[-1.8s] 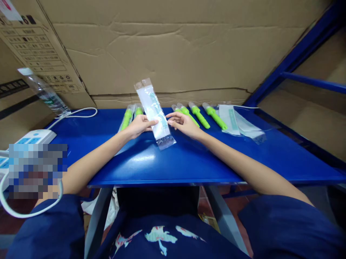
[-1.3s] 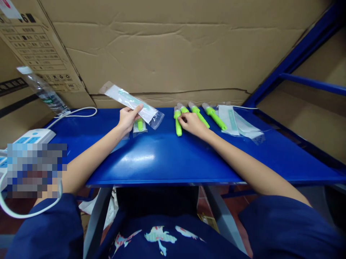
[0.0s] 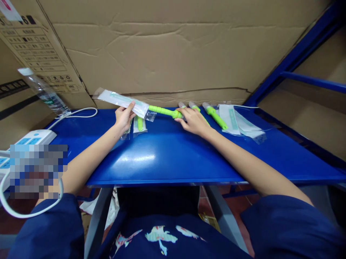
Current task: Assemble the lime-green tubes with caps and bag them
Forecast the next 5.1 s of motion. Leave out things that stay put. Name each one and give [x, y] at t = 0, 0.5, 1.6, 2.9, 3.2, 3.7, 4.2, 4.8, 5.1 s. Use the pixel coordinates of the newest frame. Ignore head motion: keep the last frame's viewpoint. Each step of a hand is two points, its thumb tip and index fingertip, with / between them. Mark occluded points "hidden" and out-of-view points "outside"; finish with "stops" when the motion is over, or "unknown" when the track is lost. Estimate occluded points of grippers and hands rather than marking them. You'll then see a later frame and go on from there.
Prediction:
clear plastic bag with white-green insert: [125, 104] [138, 106] [142, 106] [145, 110] [143, 109] [143, 109] [143, 106] [143, 108] [144, 111]
lime-green tube with clear cap: [168, 112] [160, 117] [148, 112] [143, 107] [142, 108] [145, 110] [146, 108] [146, 111] [147, 112]
left hand: [135, 100]/[132, 103] [152, 111]/[149, 110] [156, 113]/[153, 112] [152, 111]/[151, 112] [154, 114]/[151, 113] [160, 120]/[153, 124] [166, 123]/[159, 121] [164, 132]/[156, 120] [165, 132]/[158, 120]
right hand: [176, 119]/[175, 111] [168, 125]/[171, 114] [168, 128]/[170, 125] [170, 124]/[166, 121] [170, 124]/[168, 126] [167, 125]/[168, 128] [165, 123]/[170, 126] [165, 122]/[170, 118] [166, 122]/[165, 127]

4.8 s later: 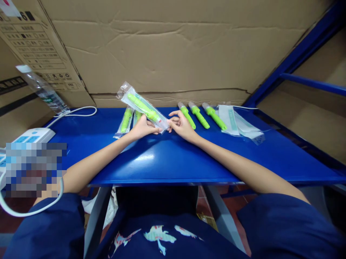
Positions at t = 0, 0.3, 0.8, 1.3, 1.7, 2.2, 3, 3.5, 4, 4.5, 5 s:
clear plastic bag with white-green insert: [143, 108] [144, 110] [148, 110] [150, 111] [143, 107] [166, 132] [160, 129] [152, 123] stops
lime-green tube with clear cap: [146, 110] [147, 112] [150, 111] [152, 111] [145, 108] [167, 130] [160, 126] [151, 121] stops
clear plastic bag with white-green insert: [229, 120] [229, 120] [229, 120] [229, 120] [229, 120] [229, 120] [229, 120] [229, 118] [228, 116] [197, 106] [167, 120]
left hand: [164, 131]/[156, 119] [164, 132]/[158, 120] [165, 132]/[158, 118] [167, 135]/[161, 122] [167, 127]/[157, 116] [157, 123]/[161, 115] [163, 141]/[166, 127] [156, 133]/[157, 121] [156, 133]/[157, 121] unknown
right hand: [165, 122]/[169, 117] [166, 122]/[165, 127] [164, 122]/[165, 126] [166, 129]/[172, 128] [164, 118]/[162, 125] [177, 106]/[178, 113] [192, 106]/[192, 100] unknown

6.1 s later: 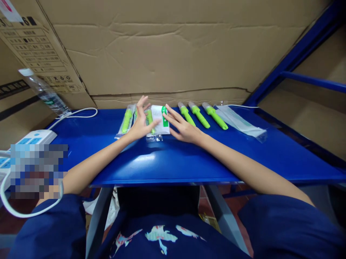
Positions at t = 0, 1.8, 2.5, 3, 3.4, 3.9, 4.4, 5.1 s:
clear plastic bag with white-green insert: [161, 120] [133, 119] [132, 121] [134, 120] [136, 121] [135, 120] [137, 119] [133, 120]
lime-green tube with clear cap: [187, 115] [187, 116] [176, 118] [173, 109] [168, 118] [167, 117] stops
left hand: [162, 122]/[149, 95] [149, 126]/[150, 117] [142, 128]/[141, 120] [143, 119]/[141, 120] [147, 119]/[145, 120] [149, 117]/[149, 117] [143, 126]/[154, 115] [149, 122]/[151, 116]
right hand: [169, 128]/[159, 115] [185, 117]/[186, 116] [186, 121]/[181, 115] [182, 115]/[180, 107] [178, 121]/[176, 113] [177, 120]/[174, 113] [179, 117]/[176, 116] [174, 119]/[174, 112]

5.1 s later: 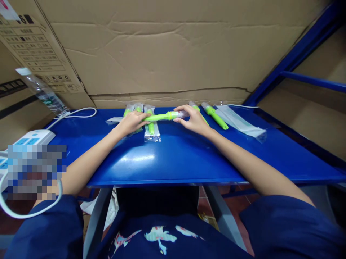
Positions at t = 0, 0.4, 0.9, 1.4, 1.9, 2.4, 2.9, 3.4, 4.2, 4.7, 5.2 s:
clear plastic bag with white-green insert: [131, 120] [135, 121] [138, 119] [139, 119] [141, 118] [150, 118] [154, 111] [153, 115] [150, 122] [149, 123] [158, 115]
lime-green tube with clear cap: [165, 117] [163, 120] [155, 123] [153, 122] [149, 121] [149, 118] [152, 112] [152, 115] [151, 122] [151, 123] [160, 115]
left hand: [148, 122]/[150, 116] [151, 123]/[154, 118] [151, 123]/[154, 119] [152, 125]/[154, 120] [157, 126]/[158, 120] [168, 124]/[169, 123] [165, 106]/[166, 107] [169, 111]/[172, 111] [170, 116]/[171, 116] [171, 115]/[174, 112] [177, 117]/[181, 102]
right hand: [174, 119]/[174, 112] [168, 124]/[170, 118] [175, 131]/[171, 126] [171, 128]/[170, 127] [168, 128]/[169, 124] [169, 126]/[174, 120] [179, 109]/[173, 107] [177, 110]/[179, 113] [172, 115]/[171, 118] [166, 124]/[166, 120] [176, 114]/[176, 109]

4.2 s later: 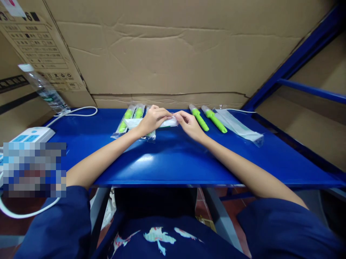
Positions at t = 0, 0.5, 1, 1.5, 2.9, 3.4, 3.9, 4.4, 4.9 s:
clear plastic bag with white-green insert: [152, 122] [151, 123] [160, 116] [171, 121] [163, 119] stops
lime-green tube with clear cap: [153, 122] [152, 123] [162, 116] [173, 121] [162, 119] stops
clear plastic bag with white-green insert: [238, 126] [238, 126] [238, 126] [238, 126] [237, 125] [235, 118] [170, 115] [158, 111] [158, 116]
left hand: [171, 117]/[172, 117] [173, 116]/[175, 114] [179, 119]/[183, 104] [162, 127]/[166, 120] [169, 132]/[167, 125] [165, 131]/[165, 122] [159, 105]/[157, 114] [142, 104]/[143, 111] [146, 109]/[136, 90]
right hand: [173, 117]/[172, 119] [167, 125]/[168, 121] [177, 116]/[178, 111] [187, 119]/[186, 114] [222, 120]/[229, 116] [223, 112]/[224, 109] [172, 124]/[161, 118] [178, 120]/[180, 121] [176, 121]/[180, 122]

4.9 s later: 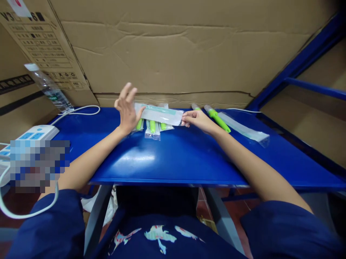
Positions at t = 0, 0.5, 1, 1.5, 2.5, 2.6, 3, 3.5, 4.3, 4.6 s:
clear plastic bag with white-green insert: [160, 115] [156, 109] [158, 117] [159, 116] [136, 120] [136, 120] [136, 121] [139, 123] [142, 122] [143, 121]
lime-green tube with clear cap: [200, 114] [200, 114] [200, 114] [200, 114] [186, 122] [182, 120] [182, 123] [177, 115] [168, 121] [165, 120]
left hand: [148, 108]/[139, 89] [173, 126]/[177, 106] [179, 129]/[183, 109] [168, 118]/[178, 107] [150, 120]/[153, 115] [150, 120]/[153, 116] [150, 119]/[153, 115] [152, 119]/[155, 114] [157, 126]/[162, 117] [160, 124]/[164, 115]
right hand: [178, 120]/[182, 121] [174, 119]/[179, 120] [174, 120]/[182, 124] [175, 119]/[180, 117] [197, 116]/[192, 111] [194, 119]/[186, 111] [188, 122]/[182, 118] [184, 118]/[182, 109] [174, 124]/[174, 119] [176, 125]/[173, 120]

